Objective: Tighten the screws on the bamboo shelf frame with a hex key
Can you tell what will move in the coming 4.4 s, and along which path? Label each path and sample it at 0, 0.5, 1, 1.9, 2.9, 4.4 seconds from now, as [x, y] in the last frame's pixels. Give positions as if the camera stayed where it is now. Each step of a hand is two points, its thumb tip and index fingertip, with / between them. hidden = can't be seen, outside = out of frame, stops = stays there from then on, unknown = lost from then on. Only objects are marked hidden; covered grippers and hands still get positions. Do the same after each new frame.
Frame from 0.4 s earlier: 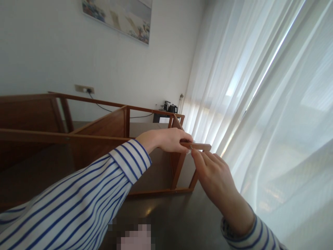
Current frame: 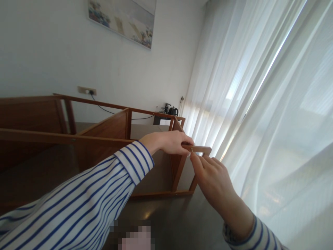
metal hex key: [193, 152] [192, 152] [192, 151] [193, 152] [193, 151] [191, 183]
right hand: [197, 162]/[191, 161] [199, 160]/[192, 158] [197, 160]/[191, 154] [194, 158]/[189, 154] [197, 159]/[195, 161] [195, 184]/[195, 192]

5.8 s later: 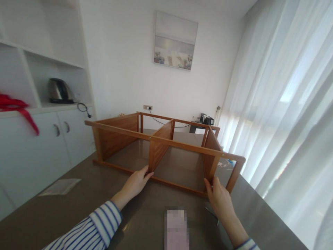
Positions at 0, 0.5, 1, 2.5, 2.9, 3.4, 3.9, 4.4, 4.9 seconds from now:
bamboo shelf frame: [161, 147] [167, 148] [167, 149] [173, 152] [174, 152] [176, 146] stops
metal hex key: [212, 214] [212, 214] [212, 214] [211, 213] [208, 216] [187, 187] [187, 183] [184, 182] [177, 183]
left hand: [153, 173]/[153, 174] [158, 178]/[157, 172] unknown
right hand: [207, 182]/[210, 187] [217, 178]/[221, 182] [216, 180]/[220, 184] [214, 212]/[217, 216] [212, 217]/[215, 224] [191, 191]/[187, 191] [191, 189]/[188, 188] [188, 189]/[184, 188] [178, 188]/[175, 191]

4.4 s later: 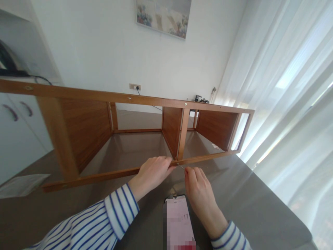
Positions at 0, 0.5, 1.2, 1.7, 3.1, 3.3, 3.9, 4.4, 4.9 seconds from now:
metal hex key: [184, 169] [176, 170] [180, 170] [180, 169] [180, 171] [179, 171] [187, 173] [188, 169] [195, 158]
left hand: [174, 167]/[168, 169] [175, 168]/[168, 169] [175, 168]/[168, 169] [175, 167]/[169, 168] [175, 167]/[169, 169] [175, 168]/[169, 170] [172, 172]/[168, 177] [171, 175]/[166, 179] [184, 158]/[177, 157]
right hand: [188, 176]/[184, 175] [177, 176]/[174, 179] [184, 176]/[182, 177] [182, 175]/[181, 176] [181, 175]/[183, 183] [181, 177]/[183, 184] [190, 176]/[191, 182] [194, 172]/[191, 176] [200, 164]/[197, 164]

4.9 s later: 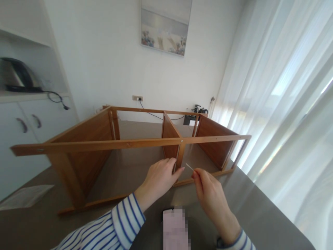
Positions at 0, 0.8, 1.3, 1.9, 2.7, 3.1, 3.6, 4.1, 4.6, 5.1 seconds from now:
metal hex key: [191, 169] [186, 145] [182, 145] [183, 145] [183, 145] [185, 153] [183, 176] [171, 167] [177, 155] [193, 150]
left hand: [181, 168]/[174, 168] [182, 163]/[178, 168] [181, 162]/[179, 167] [182, 163]/[178, 168] [181, 163]/[177, 168] [181, 164]/[177, 169] [162, 173]/[159, 179] unknown
right hand: [196, 175]/[193, 175] [192, 151]/[193, 157] [190, 153]/[188, 158] [188, 152]/[189, 158] [185, 152]/[189, 160] [189, 161]/[191, 167] [189, 177]/[187, 181] [175, 167]/[174, 172] [181, 156]/[180, 160] [195, 150]/[194, 154]

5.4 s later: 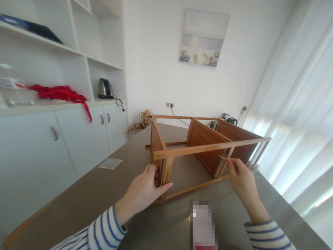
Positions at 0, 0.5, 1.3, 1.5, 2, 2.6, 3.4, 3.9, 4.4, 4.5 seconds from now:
metal hex key: [224, 158] [179, 164] [170, 161] [169, 160] [169, 161] [169, 160] [174, 169] [193, 207] [177, 204] [175, 202]
left hand: [168, 182]/[158, 174] [167, 184]/[160, 175] [166, 185]/[159, 180] [166, 185]/[160, 179] [166, 185]/[158, 181] [167, 185]/[158, 181] [166, 185]/[159, 179] [167, 189]/[156, 198] [176, 169]/[163, 181] [176, 168]/[165, 181]
right hand: [227, 161]/[226, 164] [185, 172]/[183, 172] [174, 173]/[173, 171] [173, 175]/[170, 168] [172, 173]/[171, 170] [170, 171]/[171, 179] [178, 180]/[179, 183] [199, 215]/[198, 217] [182, 214]/[179, 223] [183, 213]/[178, 222]

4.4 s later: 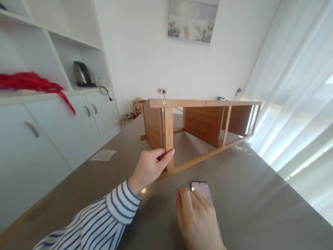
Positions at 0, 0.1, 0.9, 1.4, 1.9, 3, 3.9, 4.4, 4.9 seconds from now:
bamboo shelf frame: [203, 125] [202, 124] [203, 126] [202, 126] [202, 127] [202, 123] [199, 117] [193, 111] [198, 107]
metal hex key: [175, 187] [174, 185] [171, 182] [170, 183] [168, 183] [227, 191] [237, 191] stops
left hand: [172, 154]/[160, 167] [172, 153]/[161, 166] [173, 155]/[162, 169] [174, 156]/[162, 169] [172, 157]/[163, 171] [166, 159]/[158, 172] [144, 143]/[135, 159] [101, 114]/[107, 117] unknown
right hand: [182, 196]/[179, 204] [183, 194]/[178, 203] [180, 197]/[173, 190] [179, 199]/[173, 189] [178, 197]/[170, 194] [228, 192]/[224, 194] [225, 147]/[225, 138] [224, 134]/[223, 130] [227, 124]/[226, 119]

